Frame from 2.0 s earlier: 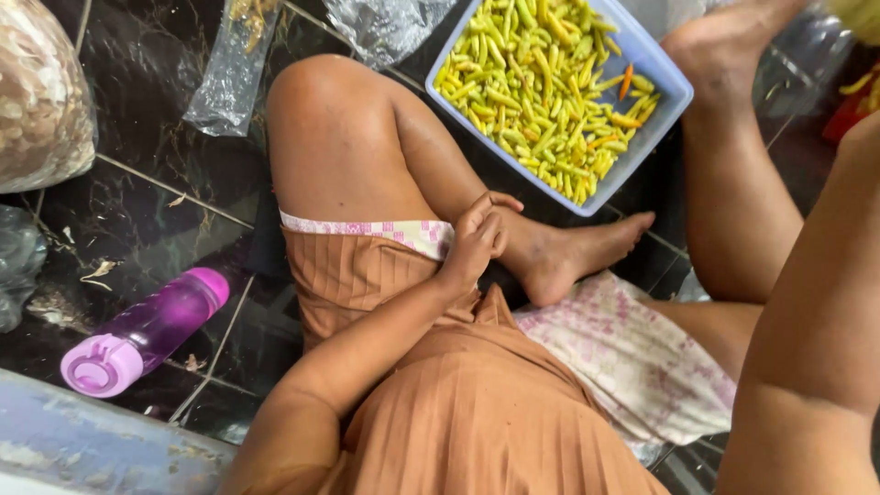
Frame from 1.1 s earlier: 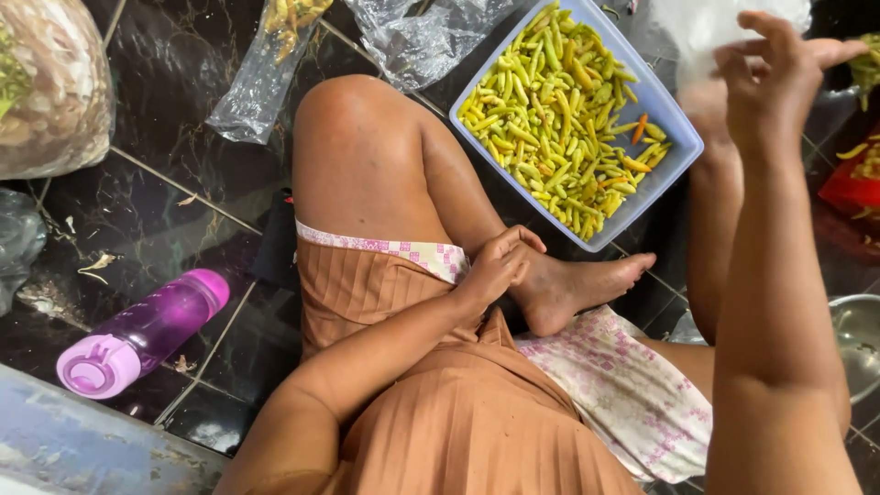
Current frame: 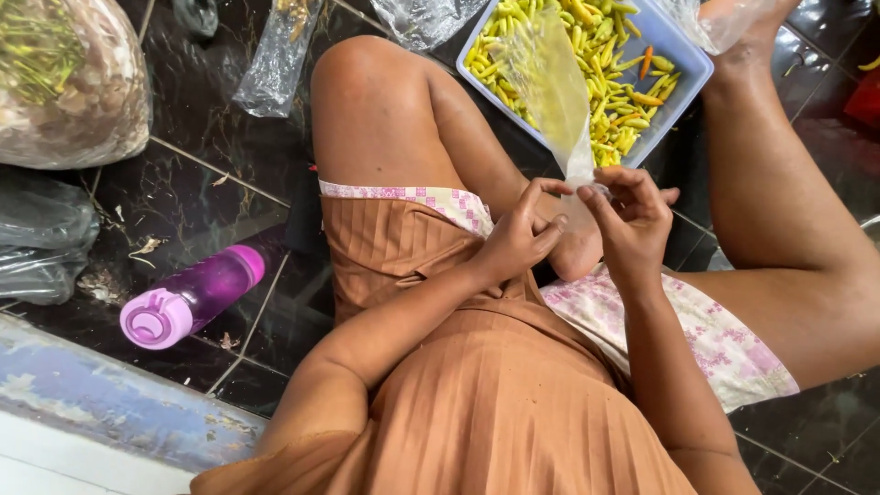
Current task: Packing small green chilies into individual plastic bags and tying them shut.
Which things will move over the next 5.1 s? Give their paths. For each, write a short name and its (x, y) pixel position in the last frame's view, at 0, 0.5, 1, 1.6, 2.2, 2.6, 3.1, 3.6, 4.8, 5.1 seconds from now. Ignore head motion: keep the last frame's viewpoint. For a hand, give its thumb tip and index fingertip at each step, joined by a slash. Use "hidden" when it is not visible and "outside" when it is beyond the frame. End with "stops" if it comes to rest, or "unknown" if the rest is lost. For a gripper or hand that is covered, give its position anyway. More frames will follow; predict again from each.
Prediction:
small clear plastic bag: (553, 96) (557, 95) (557, 114) (574, 180) (560, 170) (541, 147) (546, 141) (535, 109) (626, 83) (634, 88)
left hand: (559, 221)/(569, 188) (573, 218)/(571, 192) (555, 195)/(566, 199) (557, 228)/(563, 223) (547, 220)/(561, 210) (556, 213)/(548, 213) (561, 203)/(550, 209) (548, 183)/(543, 179) (652, 98)/(652, 96) (672, 119)/(646, 136)
right hand: (578, 194)/(599, 174) (571, 182)/(592, 161) (585, 217)/(589, 213) (638, 186)/(614, 175) (586, 220)/(574, 213) (583, 215)/(575, 206) (566, 197)/(584, 165) (620, 149)/(613, 127) (712, 110)/(691, 102) (725, 70)/(693, 90)

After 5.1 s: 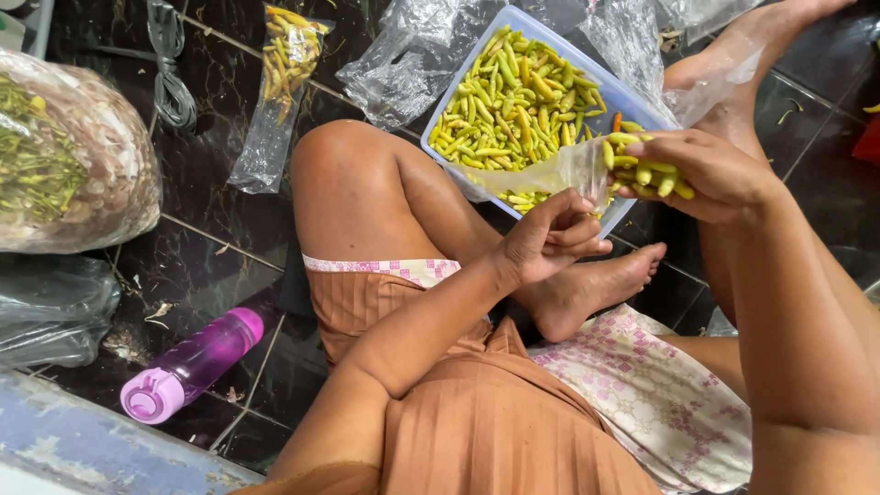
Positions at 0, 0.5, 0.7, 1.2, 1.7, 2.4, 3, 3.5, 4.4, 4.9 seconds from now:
small clear plastic bag: (543, 175) (538, 179) (544, 184) (552, 178) (554, 188) (562, 178) (549, 164) (542, 161) (556, 172) (546, 175)
handful of green chilies: (643, 165) (649, 176) (634, 171) (625, 164) (614, 172) (594, 181) hidden hidden hidden hidden
handful of green chilies: hidden hidden hidden hidden hidden hidden hidden hidden (643, 177) (580, 181)
left hand: (583, 201)/(560, 219) (566, 190)/(576, 184) (566, 198)/(551, 211) (552, 205)/(561, 203) (558, 203)/(559, 215) (549, 200)/(553, 210) (540, 182)/(554, 183) (528, 190)/(501, 210) (535, 169)/(532, 192) (535, 173)/(521, 199)
right hand: (641, 145)/(619, 160) (674, 176)/(626, 140) (644, 203)/(615, 154) (612, 217)/(623, 155) (618, 201)/(614, 184) (606, 199)/(601, 155) (621, 169)/(626, 128) (566, 177)/(574, 165) (650, 177)/(650, 156) (591, 183)/(582, 161)

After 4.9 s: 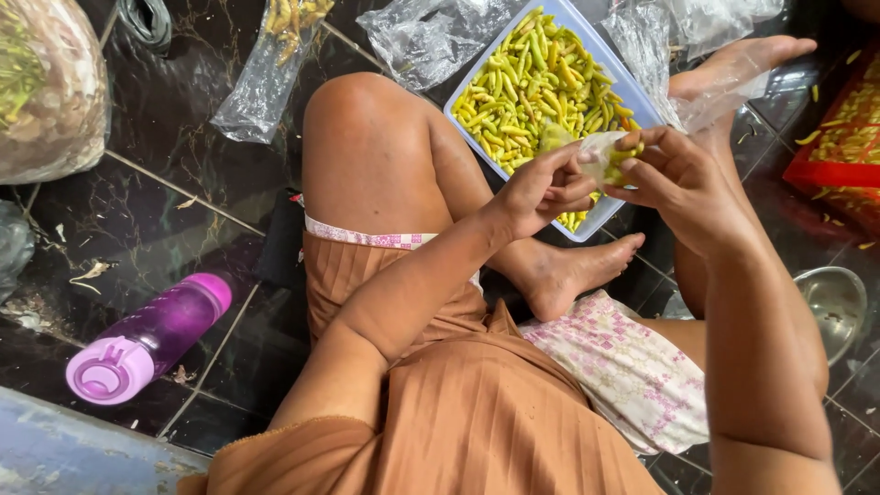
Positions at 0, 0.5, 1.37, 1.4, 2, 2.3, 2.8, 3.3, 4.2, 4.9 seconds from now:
small clear plastic bag: (588, 151) (609, 144) (583, 114) (585, 113) (564, 112) (558, 117) (574, 122) (588, 135) (593, 162) (597, 162)
handful of green chilies: hidden hidden (599, 184) (613, 178) (646, 110) (627, 136) (630, 140) (654, 142) hidden hidden
left hand: (577, 148)/(561, 172) (585, 153)/(588, 168) (575, 161)/(568, 168) (575, 155)/(571, 165) (577, 156)/(586, 169) (578, 153)/(590, 172) (586, 166)/(613, 155) (595, 169)/(616, 168) (578, 150)/(582, 173) (578, 148)/(577, 172)
right hand: (635, 165)/(625, 143) (664, 175)/(637, 119) (584, 185)/(585, 171) (598, 179)/(598, 166) (645, 82)/(633, 84) (651, 103)/(624, 114) (637, 159)/(653, 136) (642, 173)/(662, 126) (632, 176)/(613, 131) (637, 161)/(633, 149)

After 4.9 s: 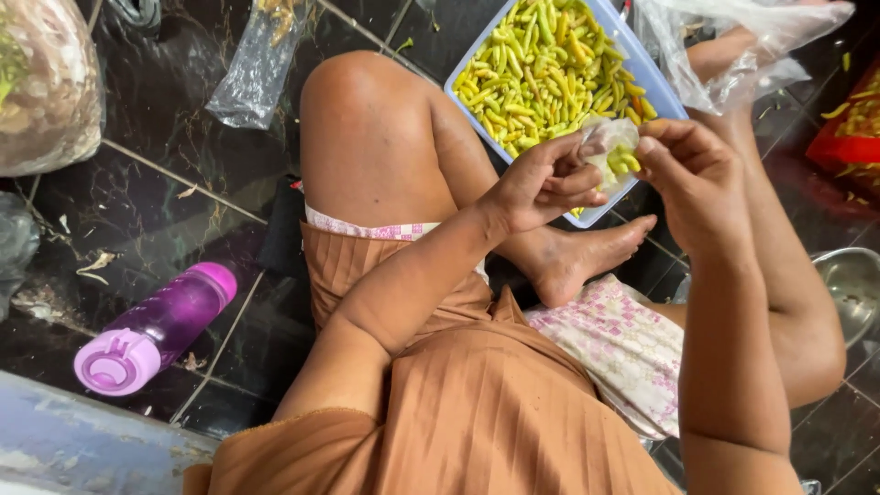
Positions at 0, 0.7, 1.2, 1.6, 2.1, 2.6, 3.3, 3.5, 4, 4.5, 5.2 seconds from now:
small clear plastic bag: (605, 148) (597, 138) (606, 150) (583, 150) (606, 160) (585, 149) (598, 157) (608, 159) (604, 117) (589, 128) (567, 130)
handful of green chilies: hidden hidden (684, 148) (639, 144) (648, 166) (633, 144) (644, 143) (647, 151) hidden hidden hidden
left hand: (585, 133)/(583, 160) (578, 134)/(565, 157) (583, 141)/(575, 162) (584, 149)/(572, 172) (592, 158)/(607, 168) (590, 172)/(562, 187) (581, 179)/(590, 176) (581, 160)/(593, 171) (574, 160)/(587, 157) (568, 158)/(537, 169) (573, 160)/(548, 172)
right hand: (648, 146)/(644, 133) (559, 115)/(583, 69) (673, 160)/(675, 130) (623, 162)/(628, 135) (653, 203)/(645, 141) (655, 160)/(647, 138) (647, 163)/(653, 149) (684, 155)/(688, 140) (680, 119)/(699, 107) (585, 176)/(595, 163) (616, 150)/(609, 129)

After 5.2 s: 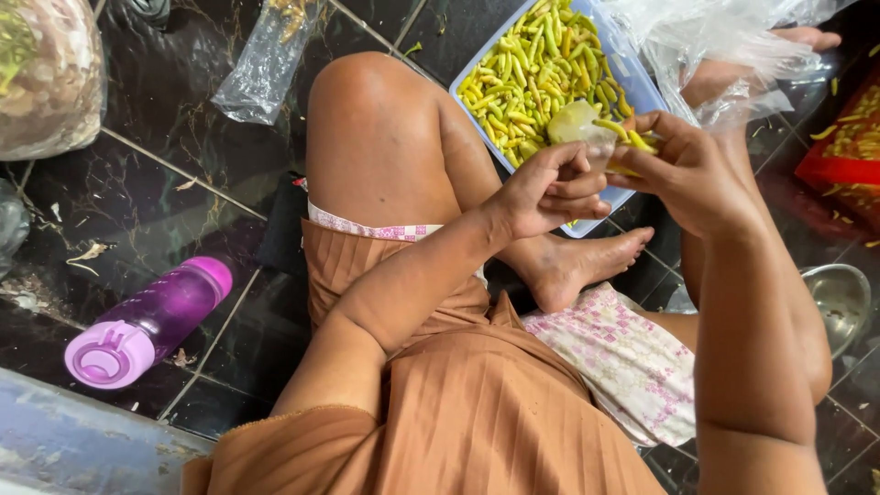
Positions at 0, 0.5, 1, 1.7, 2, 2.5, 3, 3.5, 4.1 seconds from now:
small clear plastic bag: (580, 131) (598, 140) (618, 158) (628, 168) (643, 170) (615, 190) (587, 211) (582, 217) (734, 337)
handful of green chilies: (626, 140) (651, 151) hidden hidden hidden hidden hidden hidden hidden
left hand: (585, 161)/(560, 171) (599, 157)/(602, 174) (591, 160)/(602, 159) (595, 170)/(622, 121) (609, 193)/(602, 211) (592, 205)/(585, 211) (592, 229)/(588, 235) (603, 265)/(608, 251) (659, 379)/(671, 377)
right hand: (626, 152)/(620, 133) (657, 164)/(655, 112) (666, 189)/(672, 113) (662, 177)/(671, 155) (689, 158)/(699, 155) (616, 209)/(624, 166) (715, 301)/(690, 317) (622, 315)/(618, 326) (747, 303)/(728, 302)

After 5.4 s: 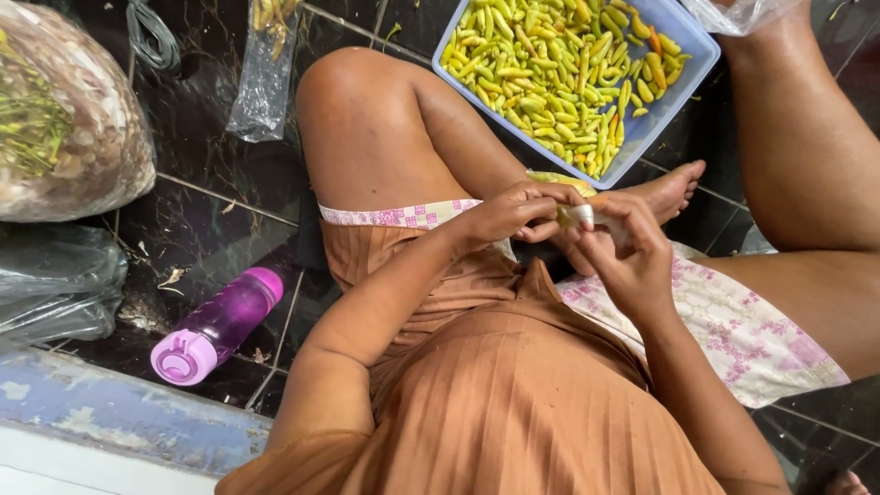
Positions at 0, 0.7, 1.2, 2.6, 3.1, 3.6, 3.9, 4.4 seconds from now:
small clear plastic bag: (564, 193) (547, 184) (551, 194) (552, 182) (566, 95) hidden hidden hidden
left hand: (559, 213)/(593, 212) (546, 206)/(571, 199) (556, 202)/(565, 221) (545, 184)/(560, 186) (525, 172)/(533, 126) (510, 164)/(525, 138) (511, 159)/(524, 145) (527, 187)/(533, 129)
right hand: (568, 230)/(589, 206) (569, 209)/(584, 197) (568, 217)/(606, 179) (556, 208)/(599, 185) (615, 35)/outside unknown

